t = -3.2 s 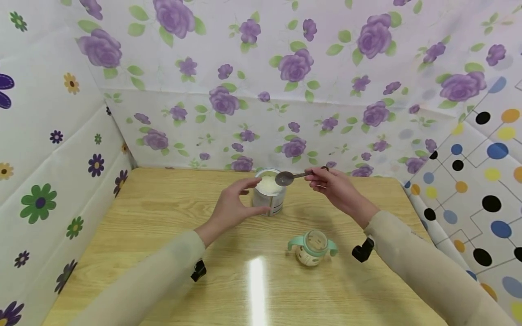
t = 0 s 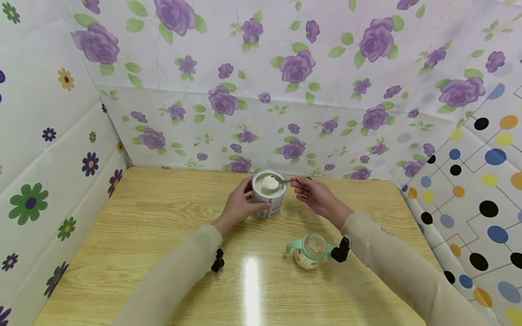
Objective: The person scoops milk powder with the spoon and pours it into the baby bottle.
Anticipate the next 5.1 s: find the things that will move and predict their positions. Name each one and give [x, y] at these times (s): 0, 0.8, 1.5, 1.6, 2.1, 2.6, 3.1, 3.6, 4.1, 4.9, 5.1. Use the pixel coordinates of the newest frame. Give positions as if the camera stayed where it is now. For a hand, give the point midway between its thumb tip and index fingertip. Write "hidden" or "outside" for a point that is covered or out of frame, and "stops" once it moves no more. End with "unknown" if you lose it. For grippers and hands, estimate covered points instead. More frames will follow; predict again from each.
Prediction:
brown measuring spoon: [284, 182] [285, 182] [284, 184] [284, 185] [284, 184] [288, 180] [299, 177] [316, 185] [335, 202] [339, 224] [338, 229]
left hand: [262, 189] [262, 189] [262, 189] [262, 189] [262, 189] [262, 189] [257, 184] [268, 184] [291, 209] [307, 237] [310, 240]
right hand: [292, 178] [291, 178] [290, 178] [291, 178] [290, 178] [295, 175] [309, 172] [325, 180] [343, 196] [347, 217] [346, 221]

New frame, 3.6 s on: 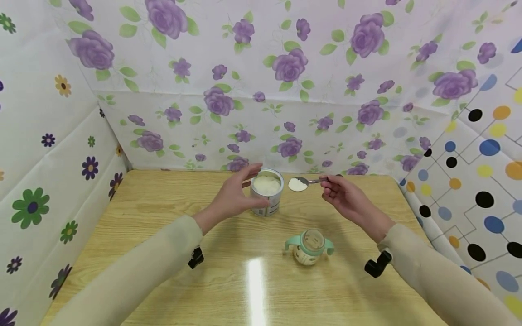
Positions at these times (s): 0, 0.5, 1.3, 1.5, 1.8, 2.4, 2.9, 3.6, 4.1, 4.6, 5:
brown measuring spoon: [312, 182] [331, 199] [336, 220] [335, 225] [334, 228] [331, 231] [328, 229] stops
left hand: [264, 183] [287, 207] [304, 233] [308, 237] stops
right hand: [321, 176] [339, 192] [343, 213] [342, 216] [341, 220] [336, 221] [332, 220] [325, 220] stops

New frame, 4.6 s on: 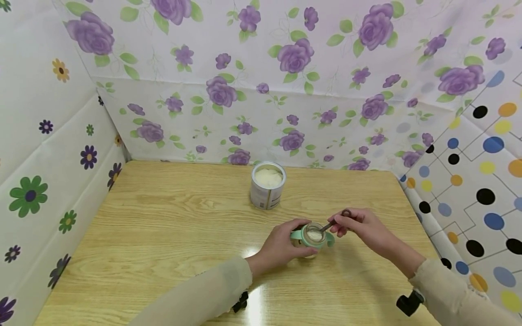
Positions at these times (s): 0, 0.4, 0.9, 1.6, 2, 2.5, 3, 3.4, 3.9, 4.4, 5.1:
brown measuring spoon: [328, 226] [328, 227] [327, 226] [327, 231] [326, 231] [328, 229] [329, 225] [329, 223] [334, 215] [333, 194] [309, 174]
left hand: [311, 234] [311, 234] [311, 234] [311, 234] [311, 235] [310, 235] [310, 235] [310, 236] [311, 236] [306, 229] [267, 199]
right hand: [328, 219] [328, 217] [326, 217] [329, 223] [329, 225] [330, 223] [331, 217] [331, 214] [339, 204] [340, 186] [316, 166]

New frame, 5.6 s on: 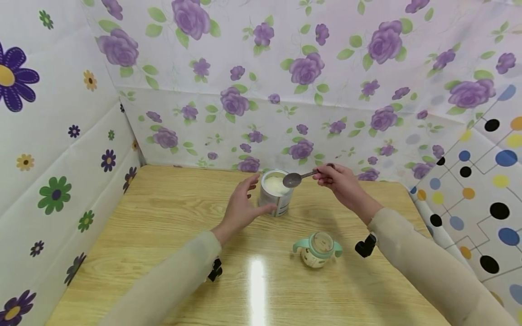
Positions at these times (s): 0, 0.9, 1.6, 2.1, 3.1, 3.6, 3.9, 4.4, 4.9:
brown measuring spoon: [307, 175] [291, 173] [291, 176] [290, 184] [292, 182] [294, 178] [294, 181] stops
right hand: [312, 168] [294, 168] [291, 171] [291, 178] [297, 176] stops

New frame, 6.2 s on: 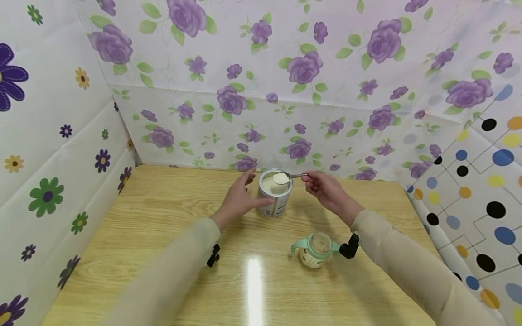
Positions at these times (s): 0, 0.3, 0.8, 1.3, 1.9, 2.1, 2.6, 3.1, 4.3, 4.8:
brown measuring spoon: [294, 176] [297, 177] [299, 177] [307, 179] [325, 193] [330, 198] [339, 212] [343, 227] [339, 233] [340, 234]
left hand: [261, 183] [259, 182] [274, 204] [301, 229] [315, 241] [316, 243] stops
right hand: [302, 173] [306, 173] [307, 173] [316, 175] [334, 188] [339, 193] [347, 205] [351, 219] [344, 225] [344, 226]

